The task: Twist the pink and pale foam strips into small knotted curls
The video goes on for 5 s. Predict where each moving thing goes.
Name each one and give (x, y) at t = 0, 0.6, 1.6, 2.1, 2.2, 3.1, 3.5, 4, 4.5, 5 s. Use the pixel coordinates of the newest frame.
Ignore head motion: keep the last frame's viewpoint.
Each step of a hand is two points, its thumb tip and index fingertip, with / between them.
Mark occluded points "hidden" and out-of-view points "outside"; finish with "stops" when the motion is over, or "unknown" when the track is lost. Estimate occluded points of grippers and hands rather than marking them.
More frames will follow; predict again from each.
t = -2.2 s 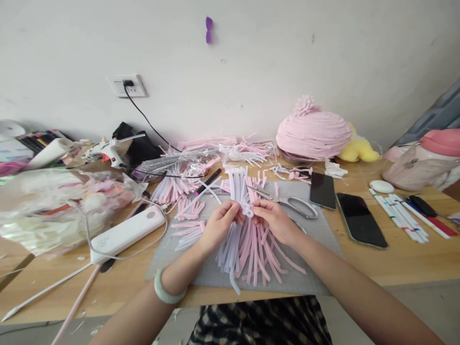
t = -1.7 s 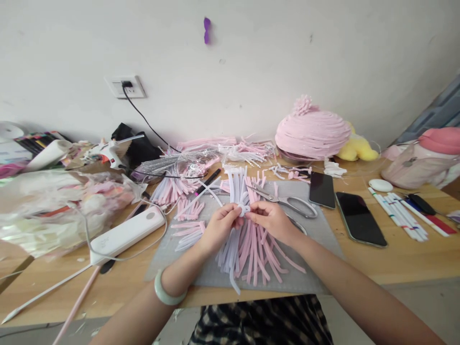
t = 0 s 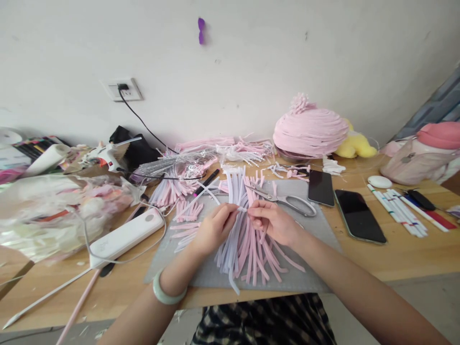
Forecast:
pale lavender strip with knotted curls: (242, 210) (245, 215) (245, 215) (242, 215) (242, 217) (246, 212) (245, 215) (242, 211) (240, 216) (241, 223)
left hand: (235, 215)/(241, 212) (237, 224)/(245, 217) (236, 221)/(244, 217) (245, 216)/(243, 220) (245, 219)/(243, 221) (243, 218)/(243, 214) (242, 214)/(240, 213) stops
right hand: (250, 213)/(255, 214) (247, 218)/(250, 220) (246, 215)/(246, 219) (247, 217)/(248, 221) (247, 216)/(249, 222) (249, 212)/(253, 221) (249, 217)/(253, 224) (243, 218)/(246, 223) (247, 224)/(240, 223) (254, 224)/(241, 223)

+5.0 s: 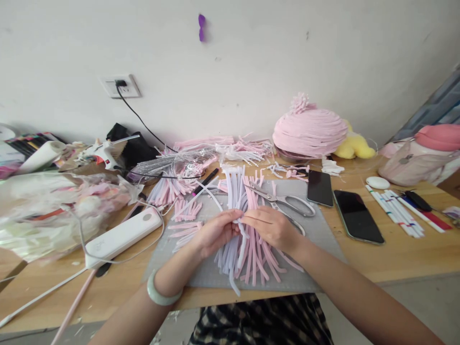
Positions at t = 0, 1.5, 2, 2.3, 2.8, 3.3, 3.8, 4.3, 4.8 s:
pale lavender strip with knotted curls: (241, 222) (240, 218) (241, 220) (242, 219) (241, 207) (243, 209) stops
right hand: (254, 223)/(241, 223) (244, 220)/(241, 217) (245, 218)/(247, 225) (244, 217)/(247, 222) (246, 209)/(246, 212) (246, 209)/(249, 216) (249, 216)/(244, 214) (249, 217)/(252, 226) (249, 215)/(253, 225)

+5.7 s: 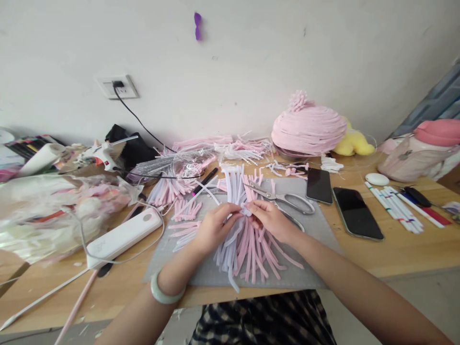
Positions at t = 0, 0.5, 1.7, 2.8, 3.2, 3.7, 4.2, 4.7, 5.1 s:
pale lavender strip with knotted curls: (245, 211) (242, 216) (240, 217) (241, 208) (240, 215) (241, 209) (239, 215) (244, 220) (242, 207)
left hand: (240, 215)/(242, 213) (238, 222)/(243, 220) (241, 214)/(237, 224) (242, 211)/(240, 216) (241, 210)/(237, 222) (241, 209)/(240, 212) (241, 214)/(243, 210) (245, 222)/(242, 222) (242, 211)/(234, 208)
right hand: (246, 205)/(248, 216) (243, 211)/(247, 221) (241, 218)/(241, 218) (241, 213)/(246, 221) (243, 218)/(241, 222) (245, 211)/(243, 211) (244, 213)/(247, 219) (243, 214)/(245, 221) (247, 205)/(249, 212)

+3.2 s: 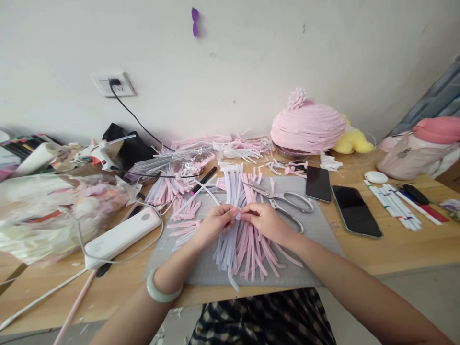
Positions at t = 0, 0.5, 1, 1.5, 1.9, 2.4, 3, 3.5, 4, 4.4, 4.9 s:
pale lavender strip with knotted curls: (239, 214) (239, 208) (238, 214) (243, 219) (241, 206) (240, 205) (237, 206) (242, 210) (241, 210) (249, 213) (241, 204)
left hand: (240, 209)/(236, 221) (240, 208)/(239, 211) (240, 213)/(242, 209) (244, 221)/(241, 221) (241, 210)/(233, 207) (238, 212)/(240, 211) (234, 205)/(235, 209) (237, 206)/(238, 207) (241, 212)/(238, 209) (251, 225)/(249, 208) (242, 211)/(237, 205)
right hand: (242, 217)/(240, 221) (244, 210)/(241, 210) (243, 211)/(245, 218) (242, 213)/(244, 220) (246, 204)/(248, 211) (244, 208)/(244, 212) (241, 211)/(242, 214) (242, 207)/(245, 216) (243, 204)/(247, 214) (245, 210)/(242, 214) (248, 202)/(246, 208)

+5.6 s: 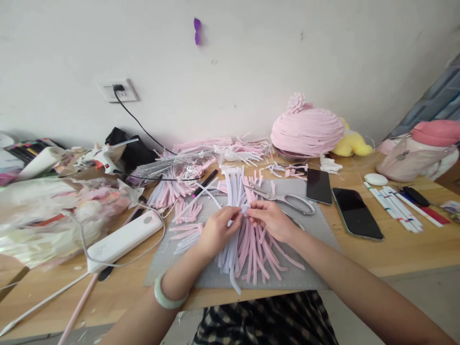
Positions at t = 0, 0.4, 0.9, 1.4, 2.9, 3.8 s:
left hand: (241, 217)/(245, 214) (243, 222)/(247, 221) (244, 217)/(244, 225) (251, 217)/(246, 223) (246, 214)/(245, 222) (245, 211)/(243, 218)
right hand: (245, 213)/(247, 214) (251, 218)/(252, 217) (247, 215)/(249, 216) (251, 216)/(250, 215) (255, 210)/(245, 214) (247, 213)/(248, 221)

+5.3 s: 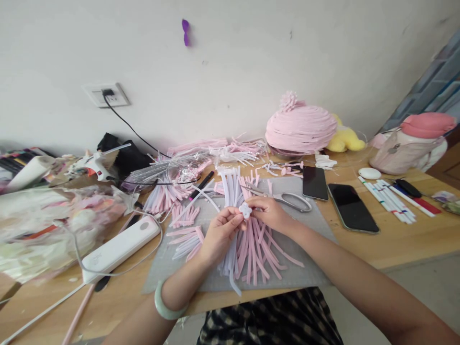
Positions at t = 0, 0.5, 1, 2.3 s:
left hand: (243, 214)/(242, 215) (249, 221)/(242, 214) (246, 220)/(241, 209) (251, 220)/(251, 217)

